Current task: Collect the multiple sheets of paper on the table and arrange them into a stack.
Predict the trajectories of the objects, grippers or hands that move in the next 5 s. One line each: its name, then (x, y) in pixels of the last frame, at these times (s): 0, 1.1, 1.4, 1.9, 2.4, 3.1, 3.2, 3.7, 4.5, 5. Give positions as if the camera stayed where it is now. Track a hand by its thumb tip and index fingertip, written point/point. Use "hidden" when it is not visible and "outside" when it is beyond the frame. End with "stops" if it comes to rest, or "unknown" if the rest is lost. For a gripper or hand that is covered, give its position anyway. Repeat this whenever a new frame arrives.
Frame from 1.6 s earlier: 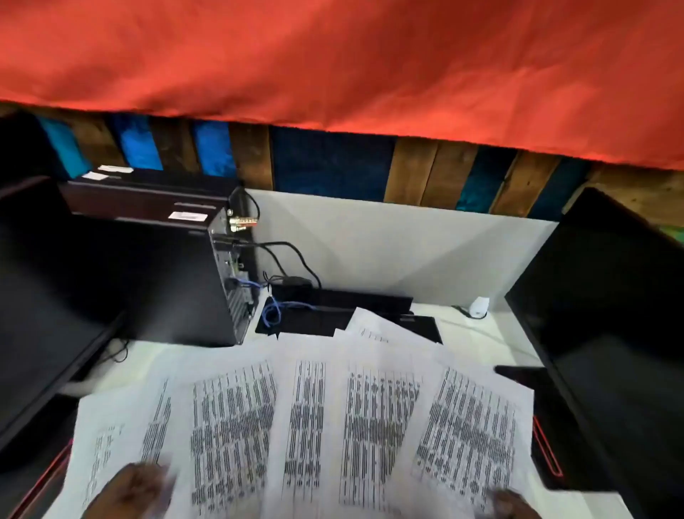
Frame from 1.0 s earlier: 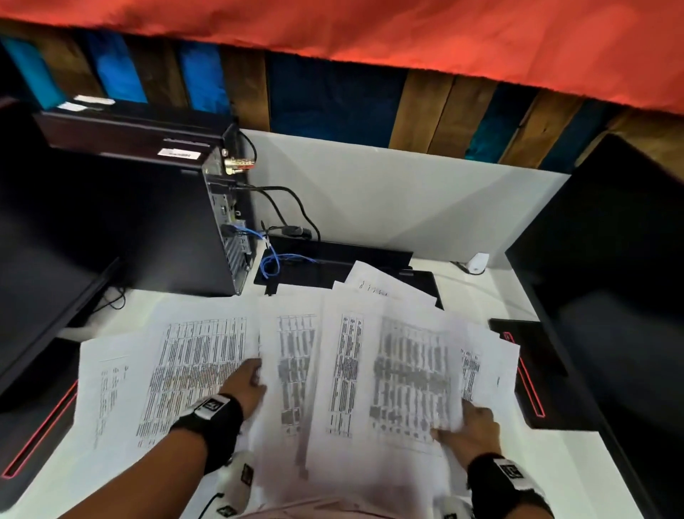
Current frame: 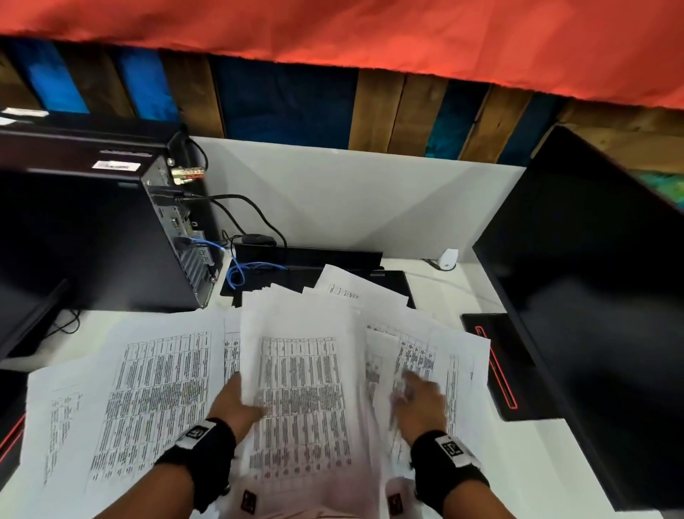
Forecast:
stack of printed paper sheets: (305, 396) (289, 412) (256, 410) (291, 418) (291, 417) (285, 423) (259, 423) (294, 414) stops
left hand: (265, 411)/(235, 375) (247, 428)/(219, 387) (241, 390)/(223, 389) (249, 422)/(224, 400) (249, 424)/(219, 391) (245, 423)/(220, 391) (245, 404)/(222, 393) (248, 427)/(223, 393) (244, 433)/(229, 394) (242, 428)/(226, 391)
right hand: (393, 395)/(402, 376) (463, 301)/(474, 289) (377, 365)/(389, 348) (359, 403)/(369, 386) (381, 393)/(406, 386) (472, 288)/(477, 286) (423, 317)/(428, 312) (380, 382)/(398, 369) (381, 378)/(413, 373) (474, 310)/(476, 312)

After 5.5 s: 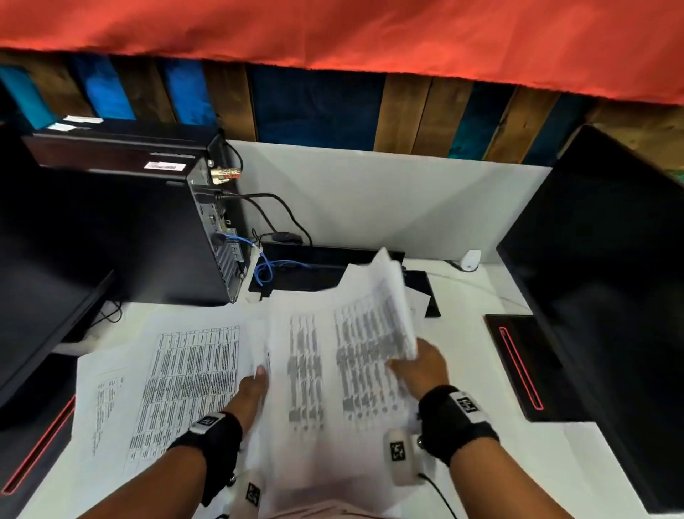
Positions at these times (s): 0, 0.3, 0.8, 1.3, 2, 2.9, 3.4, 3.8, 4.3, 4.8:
stack of printed paper sheets: (315, 401) (327, 395) (334, 395) (321, 392) (319, 385) (335, 378) (353, 390) (357, 394) (358, 394) (359, 420)
bunch of printed paper sheets: (176, 391) (176, 391) (176, 391) (176, 391) (176, 391) (176, 391) (202, 400) (232, 390) (224, 336) (291, 233)
single printed paper sheet: (358, 276) (358, 276) (358, 276) (358, 276) (431, 243) hidden hidden hidden hidden hidden
left hand: (268, 358)/(258, 372) (281, 378)/(248, 373) (258, 382)/(255, 385) (283, 384)/(258, 366) (269, 405)/(261, 371) (293, 389)/(270, 352) (159, 414)/(128, 406) (198, 417)/(181, 420) (178, 370)/(156, 373) (255, 279)/(234, 282)
right hand: (390, 358)/(401, 348) (390, 382)/(404, 370) (409, 376)/(408, 370) (379, 386)/(366, 389) (452, 290)/(444, 295) (358, 379)/(390, 375) (386, 403)/(408, 385) (388, 404)/(418, 393) (388, 405)/(419, 393) (392, 412)/(400, 408)

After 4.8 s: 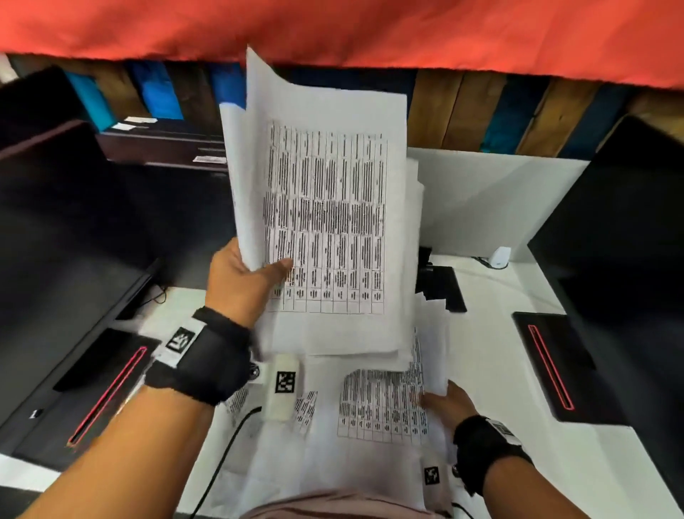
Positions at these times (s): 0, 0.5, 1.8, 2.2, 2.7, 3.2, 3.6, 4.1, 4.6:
stack of printed paper sheets: (383, 407) (360, 380) (374, 377) (382, 383) (382, 382) (382, 381) (368, 365) (367, 388) (372, 382)
bunch of printed paper sheets: (324, 219) (347, 358) hidden hidden hidden hidden hidden hidden hidden
left hand: (291, 260)/(272, 261) (295, 361)/(268, 341) (339, 356)/(316, 356) (231, 389)/(184, 399) (276, 388)/(257, 367) (237, 249)/(219, 214) (316, 352)/(297, 325) (287, 366)/(273, 334) (300, 377)/(307, 335)
right hand: (416, 400)/(424, 398) (439, 373)/(441, 381) (406, 394)/(425, 377) (420, 409)/(434, 394) (418, 406)/(437, 391) (415, 402)/(436, 392) (451, 368)/(443, 387) (444, 367)/(449, 364) (441, 391)/(453, 363)

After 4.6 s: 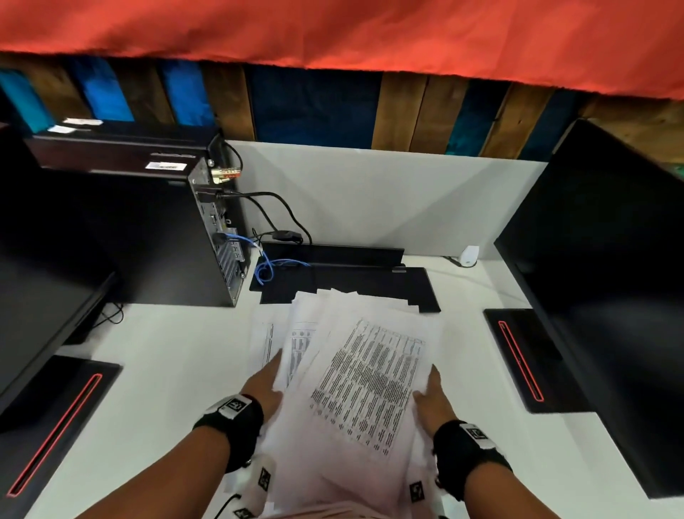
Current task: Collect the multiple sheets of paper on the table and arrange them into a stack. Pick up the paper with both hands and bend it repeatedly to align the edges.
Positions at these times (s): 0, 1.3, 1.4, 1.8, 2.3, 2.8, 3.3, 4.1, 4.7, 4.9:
stack of printed paper sheets: (351, 391) (358, 387) (354, 387) (335, 392) (322, 392) (326, 377) (340, 298) (340, 305) (335, 314) (336, 311)
left hand: (276, 393)/(281, 347) (331, 370)/(307, 355) (319, 364)/(292, 353) (250, 388)/(239, 382) (252, 357)/(242, 364) (294, 408)/(278, 387) (292, 335)/(281, 284) (292, 306)/(282, 258) (276, 243)/(278, 248) (298, 253)/(289, 236)
right hand: (419, 394)/(429, 364) (391, 370)/(407, 358) (391, 377)/(408, 362) (393, 376)/(397, 370) (373, 375)/(390, 359) (358, 405)/(369, 390) (376, 345)/(383, 308) (388, 288)/(455, 234) (417, 261)/(407, 248) (384, 272)/(381, 248)

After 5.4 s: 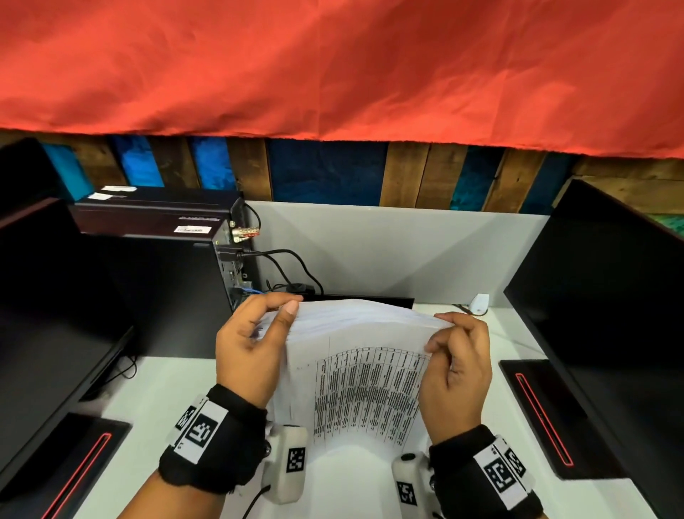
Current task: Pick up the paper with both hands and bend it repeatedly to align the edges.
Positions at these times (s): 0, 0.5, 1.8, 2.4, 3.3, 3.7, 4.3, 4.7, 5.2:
left hand: (293, 303)/(300, 301) (267, 308)/(272, 318) (299, 331)/(277, 300) (278, 320)/(271, 307) (321, 358)/(297, 320) (286, 309)/(287, 311) (307, 358)/(288, 315) (320, 342)/(268, 280) (280, 304)/(292, 296)
right hand: (441, 344)/(426, 346) (405, 337)/(404, 317) (391, 352)/(402, 324) (392, 360)/(456, 314) (394, 359)/(427, 316) (388, 353)/(404, 324) (394, 366)/(430, 331) (381, 358)/(430, 308) (395, 352)/(439, 313)

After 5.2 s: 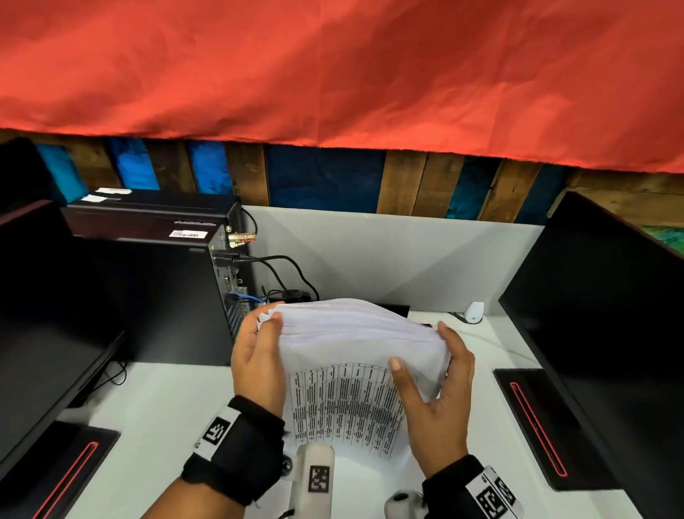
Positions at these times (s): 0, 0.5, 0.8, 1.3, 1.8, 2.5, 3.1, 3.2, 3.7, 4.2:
stack of printed paper sheets: (348, 380) (354, 385) (355, 380) (336, 404) (326, 472) (345, 448) (329, 464) (338, 447) (359, 386) (361, 384)
left hand: (276, 311)/(289, 303) (326, 405)/(311, 375) (320, 389)/(310, 357) (301, 395)/(293, 381) (283, 467)/(259, 457) (271, 464)/(249, 461) (289, 474)/(277, 434) (297, 454)/(297, 418) (323, 366)/(298, 328) (293, 307)/(299, 304)
right hand: (392, 363)/(437, 323) (385, 407)/(393, 380) (387, 404)/(397, 373) (400, 411)/(402, 402) (399, 486)/(415, 489) (445, 379)/(452, 394) (378, 499)/(397, 471) (377, 478)/(403, 443) (402, 367)/(456, 314) (406, 357)/(454, 317)

